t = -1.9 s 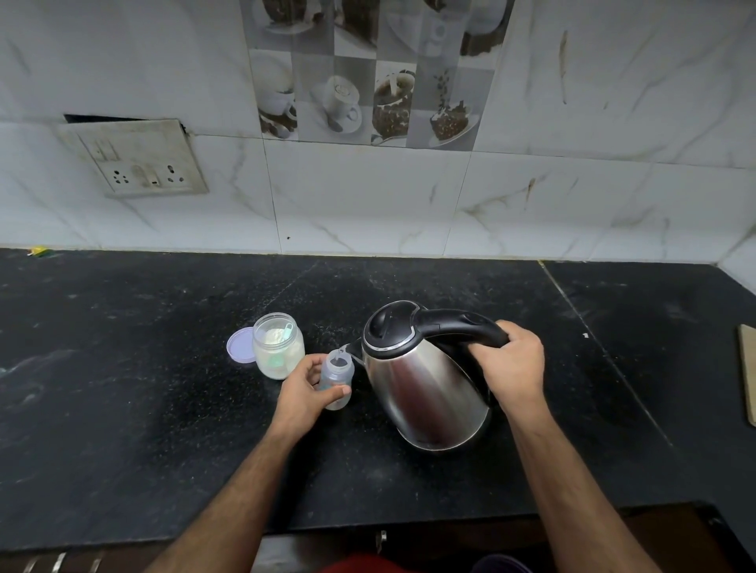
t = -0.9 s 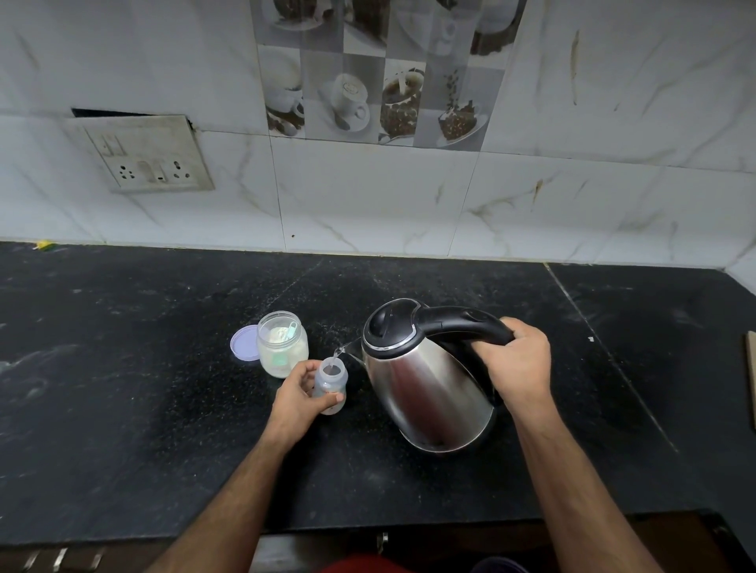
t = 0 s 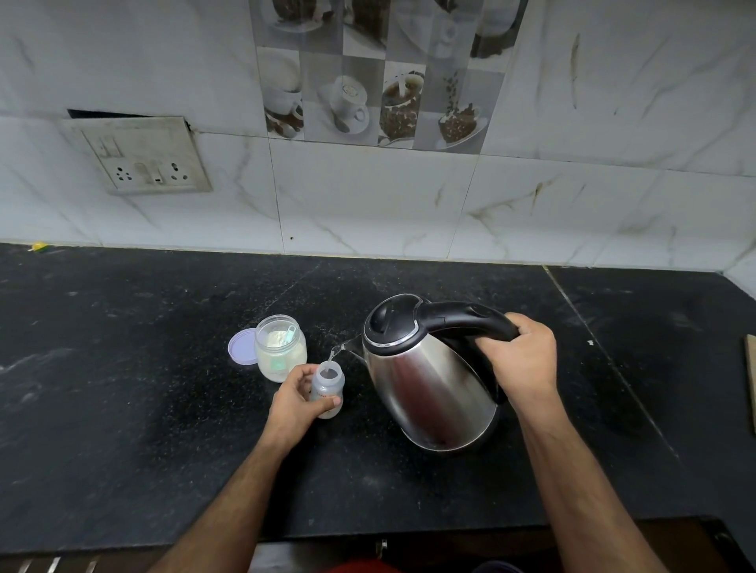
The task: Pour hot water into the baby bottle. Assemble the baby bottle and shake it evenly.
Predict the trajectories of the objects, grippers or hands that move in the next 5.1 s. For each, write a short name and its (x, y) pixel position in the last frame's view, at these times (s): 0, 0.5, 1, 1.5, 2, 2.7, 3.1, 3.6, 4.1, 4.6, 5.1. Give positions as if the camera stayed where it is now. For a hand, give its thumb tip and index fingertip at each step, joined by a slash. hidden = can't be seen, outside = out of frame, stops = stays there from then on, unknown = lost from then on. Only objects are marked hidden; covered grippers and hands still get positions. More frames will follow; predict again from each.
steel electric kettle: (429, 376) (432, 371) (433, 372) (427, 376) (420, 372) (407, 267) (385, 259) (384, 270) stops
dotted baby bottle: (327, 390) (327, 390) (325, 390) (327, 387) (335, 375) (350, 367) (350, 355) (348, 352) (351, 358) (352, 387) (359, 407)
left hand: (339, 407)/(324, 374) (339, 406)/(325, 373) (337, 406)/(323, 373) (338, 403)/(324, 370) (346, 388)/(328, 358) (359, 380)/(344, 353) (360, 366)/(344, 342) (358, 362)/(342, 338) (362, 368)/(344, 344) (365, 399)/(348, 370) (370, 422)/(355, 389)
right hand: (477, 338)/(479, 329) (478, 331)/(483, 327) (478, 331)/(481, 323) (469, 336)/(474, 331) (469, 340)/(470, 332) (461, 252)/(472, 248) (426, 251)/(432, 239) (424, 269)/(428, 253) (435, 286)/(442, 278) (382, 356)/(385, 335) (383, 369)/(389, 348)

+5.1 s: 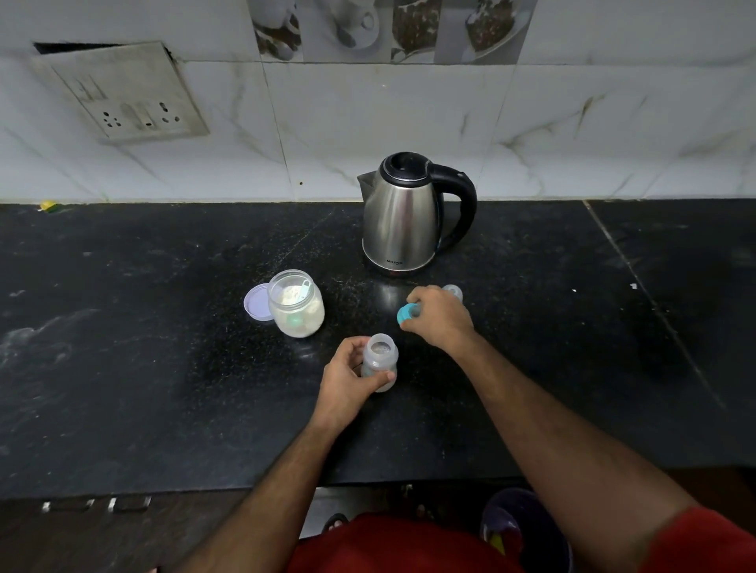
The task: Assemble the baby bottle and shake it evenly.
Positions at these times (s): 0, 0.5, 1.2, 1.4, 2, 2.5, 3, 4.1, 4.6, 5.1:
teal ring with nipple: (409, 313) (400, 336) (391, 353) stops
left hand: (392, 377)/(375, 345) (405, 384)/(387, 348) (402, 388)/(388, 355) (401, 388)/(388, 355) (401, 389)/(388, 357) (401, 388)/(388, 357) (402, 388)/(388, 357) (401, 388)/(388, 359) (402, 389)/(389, 359) (394, 381)/(387, 360)
right hand: (403, 323)/(410, 300) (395, 351)/(395, 319) (394, 365)/(389, 344) (393, 363)/(395, 349) (389, 371)/(391, 346) (382, 368)/(394, 347) (391, 373)/(386, 346) (382, 374)/(381, 348) (380, 376)/(387, 342) (372, 360)/(392, 342)

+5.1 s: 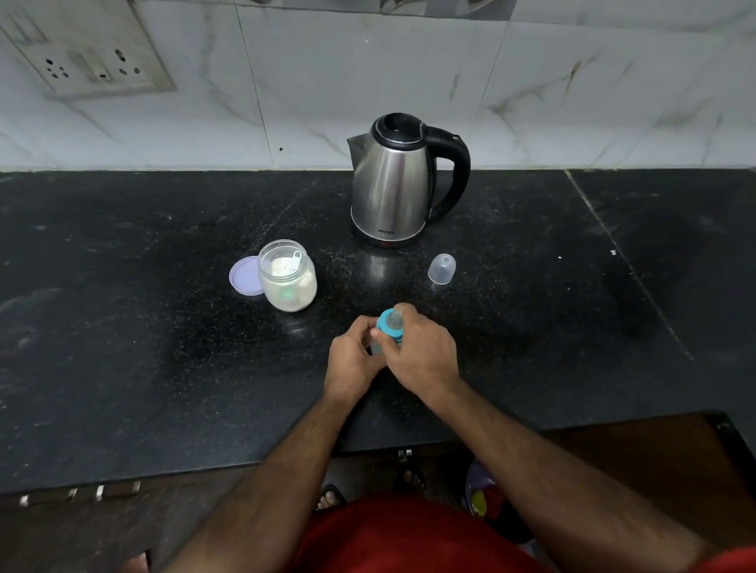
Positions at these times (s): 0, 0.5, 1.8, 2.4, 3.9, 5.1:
dotted baby bottle: (383, 344) (385, 345) (396, 333) (396, 334) (384, 343) (383, 343)
clear bottle cap: (442, 269) (442, 269) (444, 268) (437, 261) (391, 315) (391, 314)
left hand: (395, 350)/(387, 329) (401, 355)/(388, 331) (409, 343)/(388, 309) (404, 342)/(386, 309) (391, 352)/(381, 321) (390, 353)/(380, 322)
right hand: (374, 330)/(393, 312) (378, 336)/(390, 314) (440, 280)/(451, 243) (433, 269)/(441, 247) (393, 333)/(393, 296) (380, 336)/(388, 298)

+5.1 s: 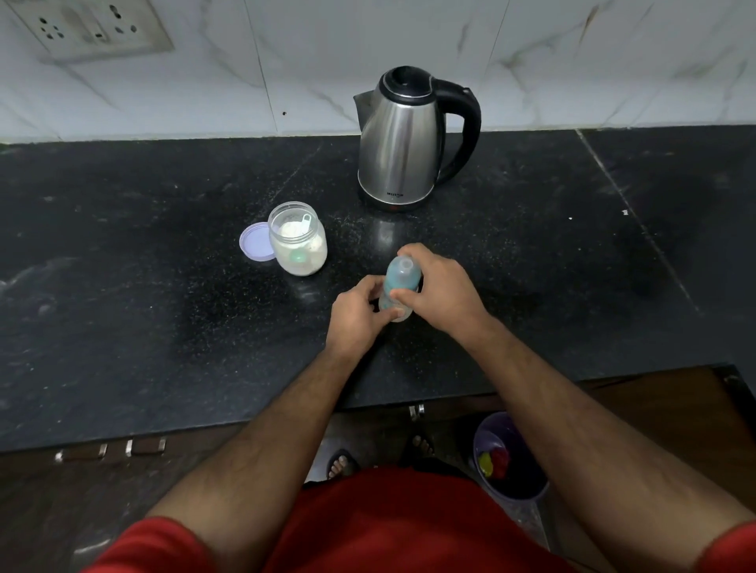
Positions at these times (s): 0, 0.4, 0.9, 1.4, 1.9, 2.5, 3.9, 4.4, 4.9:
dotted baby bottle: (396, 302) (398, 305) (459, 318) (497, 290) (504, 306) (511, 309) (505, 321) (493, 336) (507, 335)
teal ring with nipple: (400, 282) (401, 285) (470, 282) (530, 248) (538, 257) (548, 262) (541, 267) (525, 280) (538, 277)
clear bottle cap: (404, 271) (402, 271) (478, 265) (545, 232) (552, 240) (563, 248) (554, 251) (537, 263) (550, 259)
left hand: (402, 312)/(392, 282) (374, 347)/(364, 324) (403, 341)/(372, 306) (400, 343)/(365, 308) stops
right hand: (394, 294)/(400, 256) (392, 313)/(400, 264) (454, 313)/(470, 267) (520, 266)/(557, 220) (530, 272)/(552, 231) (542, 280)/(561, 238) (536, 291)/(552, 241) (521, 302)/(534, 250) (535, 296)/(546, 247)

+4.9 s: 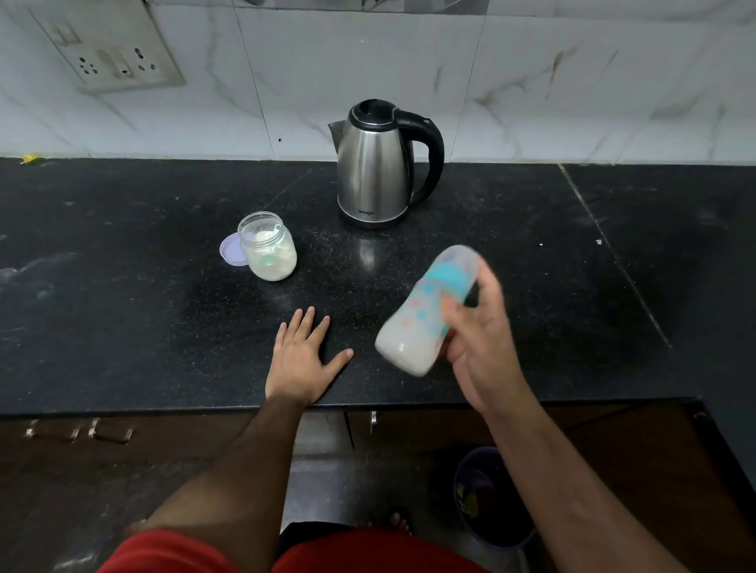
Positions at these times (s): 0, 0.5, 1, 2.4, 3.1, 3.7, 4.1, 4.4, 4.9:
dotted baby bottle: (416, 332) (418, 322) (415, 332) (426, 319) (431, 326) (412, 351) (414, 339) (411, 343) (450, 303)
teal ring with nipple: (446, 279) (454, 273) (441, 273) (452, 263) (458, 270) (435, 293) (444, 285) (444, 289) (493, 262)
clear bottle cap: (457, 262) (467, 259) (449, 257) (461, 246) (466, 253) (443, 271) (455, 264) (458, 267) (512, 246)
right hand: (434, 293)/(463, 253) (444, 293)/(469, 251) (431, 292)/(454, 245) (443, 283)/(460, 238) (448, 291)/(469, 244) (426, 318)/(455, 257) (430, 310)/(467, 251) (426, 318)/(474, 251) (470, 284)/(515, 242)

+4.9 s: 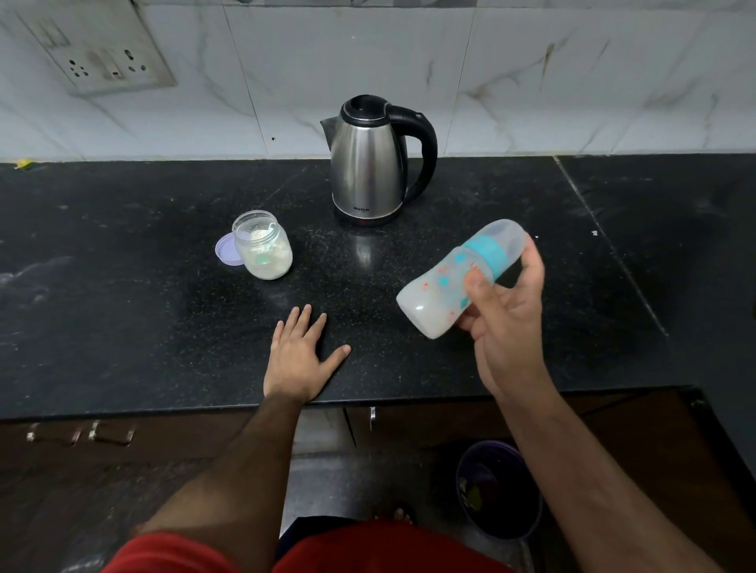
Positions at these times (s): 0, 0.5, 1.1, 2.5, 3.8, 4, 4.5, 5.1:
dotted baby bottle: (443, 295) (423, 330) (446, 296) (432, 298) (433, 333) (414, 362) (424, 351) (424, 333)
teal ring with nipple: (486, 254) (454, 276) (488, 254) (474, 258) (466, 282) (436, 304) (451, 304) (443, 295)
clear bottle cap: (503, 237) (466, 255) (504, 241) (489, 244) (478, 266) (444, 283) (462, 281) (454, 273)
left hand: (345, 343)/(320, 311) (345, 343)/(320, 310) (345, 343)/(320, 311) (345, 342)/(320, 312) (345, 344)/(320, 312) (345, 343)/(320, 311) (341, 340)/(321, 314) (389, 308)/(400, 298)
right hand: (462, 276)/(507, 234) (442, 301)/(479, 243) (471, 276)/(506, 235) (456, 274)/(487, 239) (451, 300)/(479, 256) (429, 328)/(455, 267) (436, 331)/(447, 288) (433, 327)/(436, 285)

